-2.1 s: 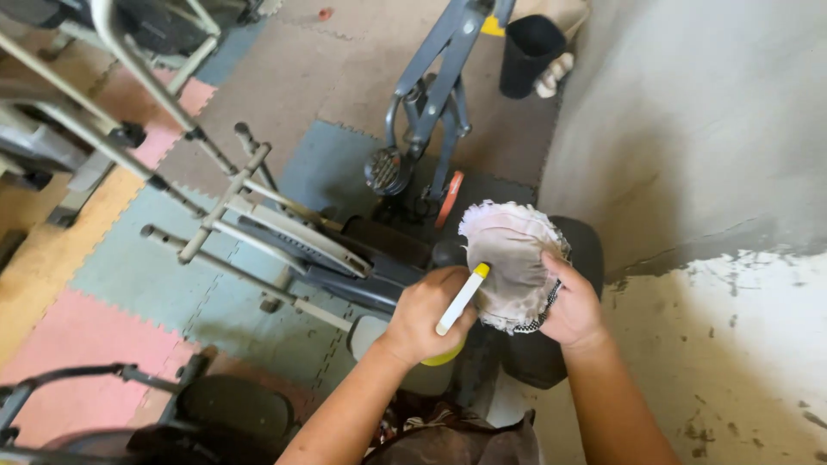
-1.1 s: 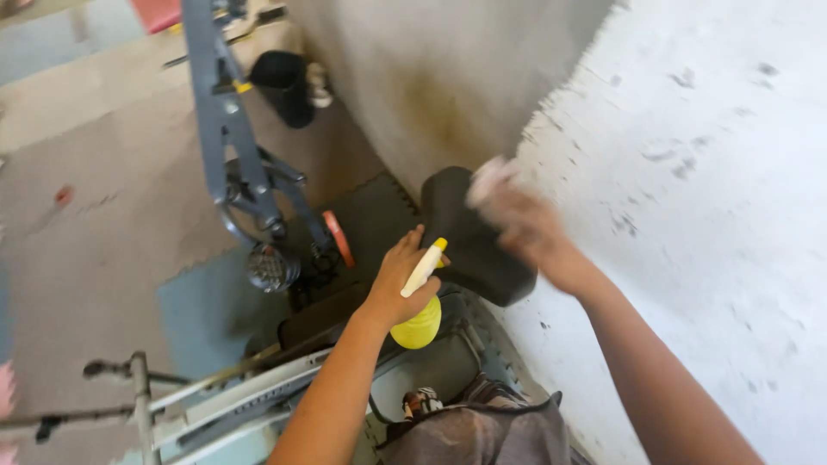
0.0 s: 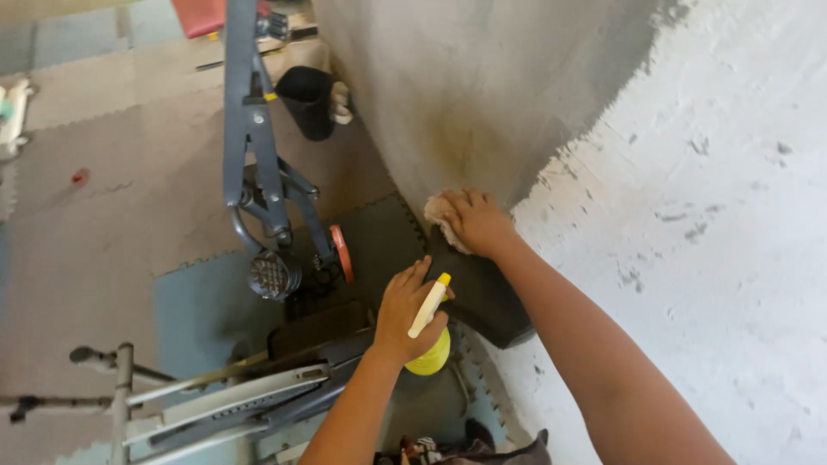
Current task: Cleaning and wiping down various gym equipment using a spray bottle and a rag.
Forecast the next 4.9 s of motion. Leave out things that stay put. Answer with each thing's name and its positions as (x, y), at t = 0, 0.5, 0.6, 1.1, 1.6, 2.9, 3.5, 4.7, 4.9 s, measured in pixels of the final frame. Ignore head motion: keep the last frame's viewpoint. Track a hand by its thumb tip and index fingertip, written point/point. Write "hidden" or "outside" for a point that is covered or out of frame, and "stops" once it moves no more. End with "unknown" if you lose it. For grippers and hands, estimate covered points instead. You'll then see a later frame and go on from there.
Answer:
yellow spray bottle with white trigger head: (428, 328) (427, 334) (427, 330) (420, 330) (414, 330) (411, 368) (399, 368) (352, 386) (363, 374)
dirty pinkish-grey rag: (446, 218) (469, 221) (482, 226) (507, 303) (457, 257) (504, 318) (405, 292) (406, 307) (444, 324)
left hand: (439, 313)/(445, 293) (438, 317)/(445, 299) (439, 317)/(447, 299) (430, 317)/(439, 298) (425, 315)/(431, 290) (418, 349)/(431, 333) (401, 349)/(404, 317) (359, 369)/(369, 338) (369, 359)/(382, 336)
right hand: (446, 215)/(445, 188) (470, 208)/(475, 210) (485, 213)/(493, 218) (508, 313)/(528, 281) (454, 269)/(449, 237) (510, 338)/(492, 308) (406, 320)/(388, 284) (375, 340)/(354, 311) (454, 345)/(421, 313)

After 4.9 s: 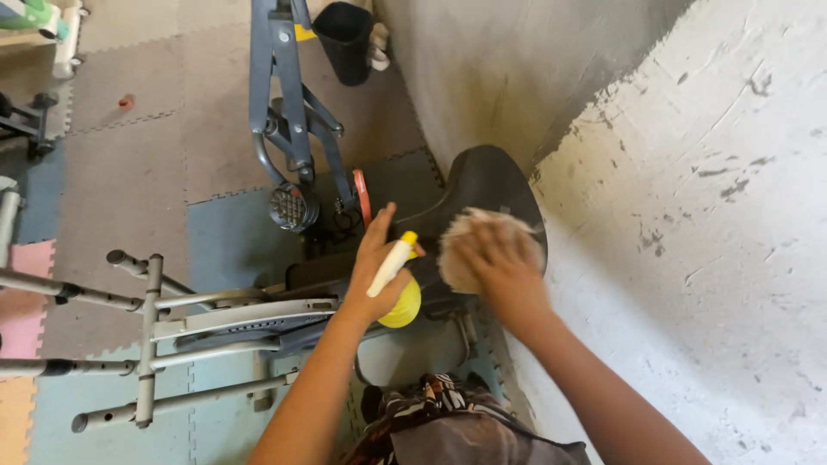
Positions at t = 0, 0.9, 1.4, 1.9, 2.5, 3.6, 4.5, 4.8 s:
yellow spray bottle with white trigger head: (395, 284) (439, 251) (438, 256) (440, 260) (441, 263) (429, 255) stops
dirty pinkish-grey rag: (478, 248) (464, 176) (466, 162) (483, 153) (526, 247) (541, 269) (487, 154) (488, 148)
left hand: (402, 272)/(417, 250) (446, 243)/(455, 223) (445, 246)/(454, 230) (446, 252)/(457, 234) (449, 255)/(460, 238) (434, 246)/(451, 230) stops
right hand: (486, 270)/(456, 234) (437, 178)/(443, 177) (443, 164)/(453, 156) (482, 149)/(506, 139) (525, 254)/(544, 217) (548, 272)/(556, 238) (489, 144)/(497, 122) (489, 132)/(482, 138)

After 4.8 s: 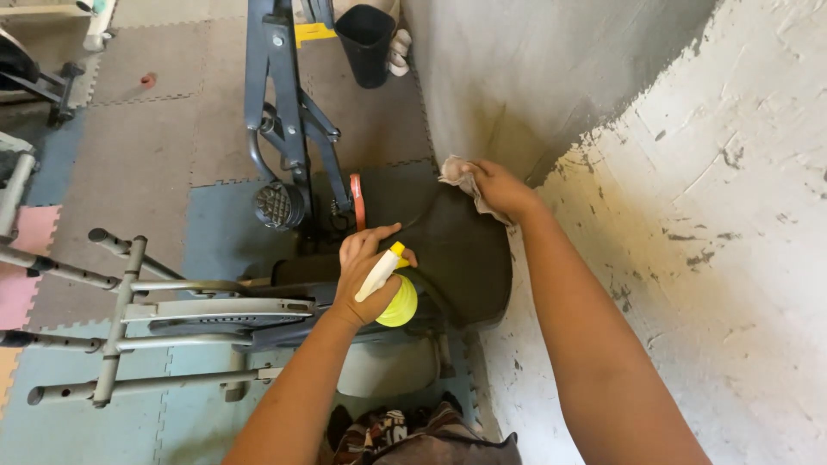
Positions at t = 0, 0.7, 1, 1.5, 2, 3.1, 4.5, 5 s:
yellow spray bottle with white trigger head: (389, 288) (386, 282) (381, 283) (376, 278) (370, 279) (352, 298) (368, 301) (319, 344)
dirty pinkish-grey rag: (465, 181) (493, 278) (472, 295) (442, 186) (435, 179) (432, 256) (467, 227) (442, 237)
left hand: (394, 282)/(409, 265) (393, 279)/(407, 260) (389, 279)/(404, 260) (384, 273)/(398, 253) (380, 278)/(395, 257) (365, 290)/(377, 267) (379, 301)/(387, 277) (333, 334)/(339, 307)
right hand: (466, 166)/(462, 169) (492, 273)/(516, 265) (442, 291)/(466, 256) (436, 184)/(439, 154) (421, 162)/(436, 145) (420, 286)/(413, 244) (453, 254)/(475, 219) (433, 262)/(448, 228)

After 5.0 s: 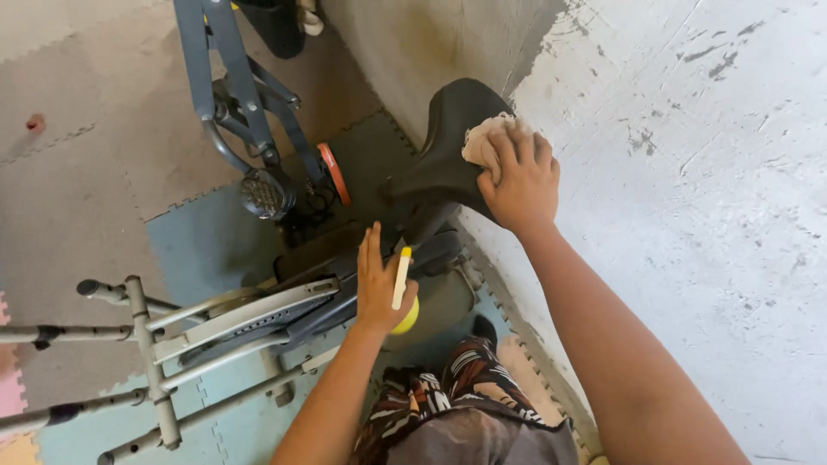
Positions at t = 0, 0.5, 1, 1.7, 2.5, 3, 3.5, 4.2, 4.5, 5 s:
yellow spray bottle with white trigger head: (402, 294) (413, 293) (437, 283) (424, 288) (406, 274) (430, 239) (436, 234) (438, 231) (441, 225) (433, 230)
dirty pinkish-grey rag: (491, 142) (497, 144) (525, 242) (462, 264) (443, 236) (461, 246) (455, 238) (455, 248) stops
left hand: (410, 281)/(406, 253) (423, 281)/(424, 260) (449, 276)/(442, 252) (439, 279)/(432, 253) (419, 267)/(423, 240) (441, 242)/(446, 216) (445, 233)/(451, 209) (448, 224)/(453, 206) (449, 222)/(455, 202) (440, 228)/(445, 205)
right hand: (489, 171)/(495, 131) (495, 175)/(498, 135) (549, 223)/(530, 212) (479, 248)/(458, 238) (458, 252)/(446, 224) (481, 235)/(473, 230) (460, 227)/(446, 222) (453, 239)/(440, 232) (480, 231)/(460, 227) (452, 181)/(434, 177)

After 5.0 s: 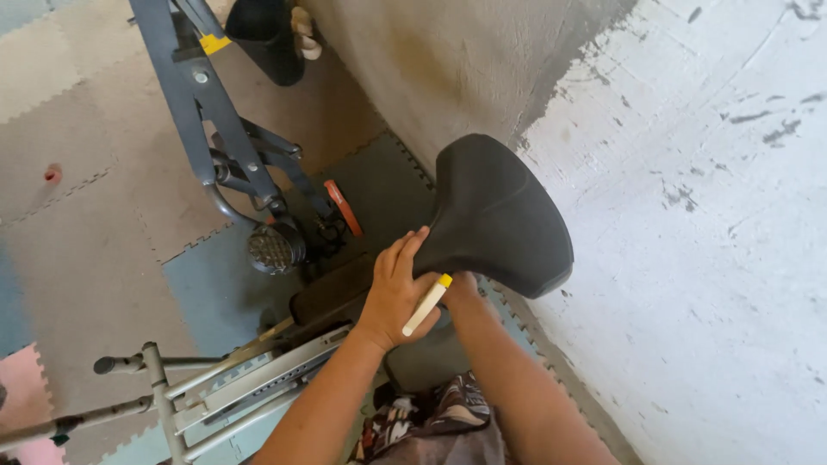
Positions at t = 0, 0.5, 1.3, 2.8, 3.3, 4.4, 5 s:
yellow spray bottle with white trigger head: (425, 307) (419, 318) (438, 304) (390, 390) (356, 402) (343, 392) (344, 402)
dirty pinkish-grey rag: (464, 289) (459, 291) hidden (433, 347) (410, 338) (403, 260) (400, 357)
left hand: (433, 304)/(438, 277) (427, 315)/(436, 288) (445, 302)/(451, 277) (401, 393)/(400, 379) (368, 405)/(371, 372) (362, 395)/(360, 362) (363, 409)/(367, 379)
right hand: (449, 231)/(431, 225) (466, 264)/(452, 258) (476, 250)/(460, 239) (461, 353)/(442, 342) (422, 357)/(419, 338) (405, 302)/(383, 274) (410, 365)/(411, 347)

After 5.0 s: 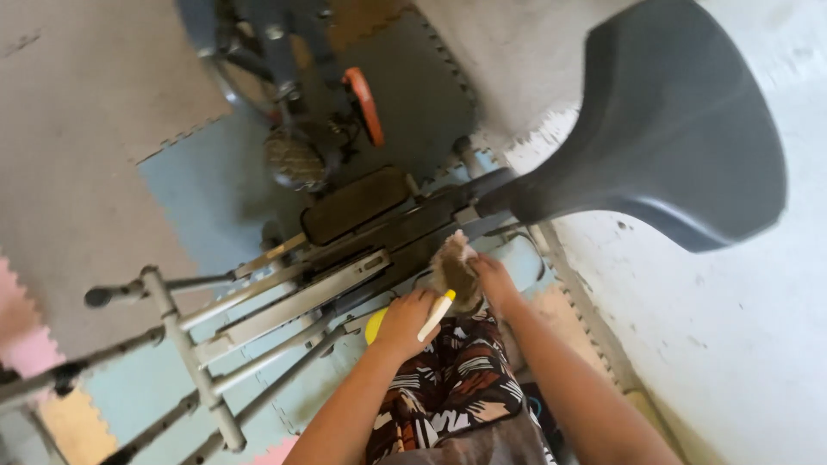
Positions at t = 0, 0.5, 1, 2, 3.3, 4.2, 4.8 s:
yellow spray bottle with white trigger head: (416, 320) (448, 322) (475, 301) (450, 322) (382, 342) (359, 328) (362, 314)
dirty pinkish-grey rag: (457, 271) (486, 285) hidden hidden (419, 289) (411, 269) (426, 215)
left hand: (437, 326)/(437, 297) (462, 330)/(466, 300) (485, 303)/(489, 276) (470, 318)/(467, 301) (393, 338)/(392, 310) (369, 327)/(366, 297) (372, 317)/(367, 284)
right hand: (470, 278)/(468, 260) (515, 286)/(497, 281) (474, 257)/(482, 240) (491, 245)/(495, 225) (434, 321)/(416, 297) (415, 293)/(416, 286) (411, 228)/(427, 205)

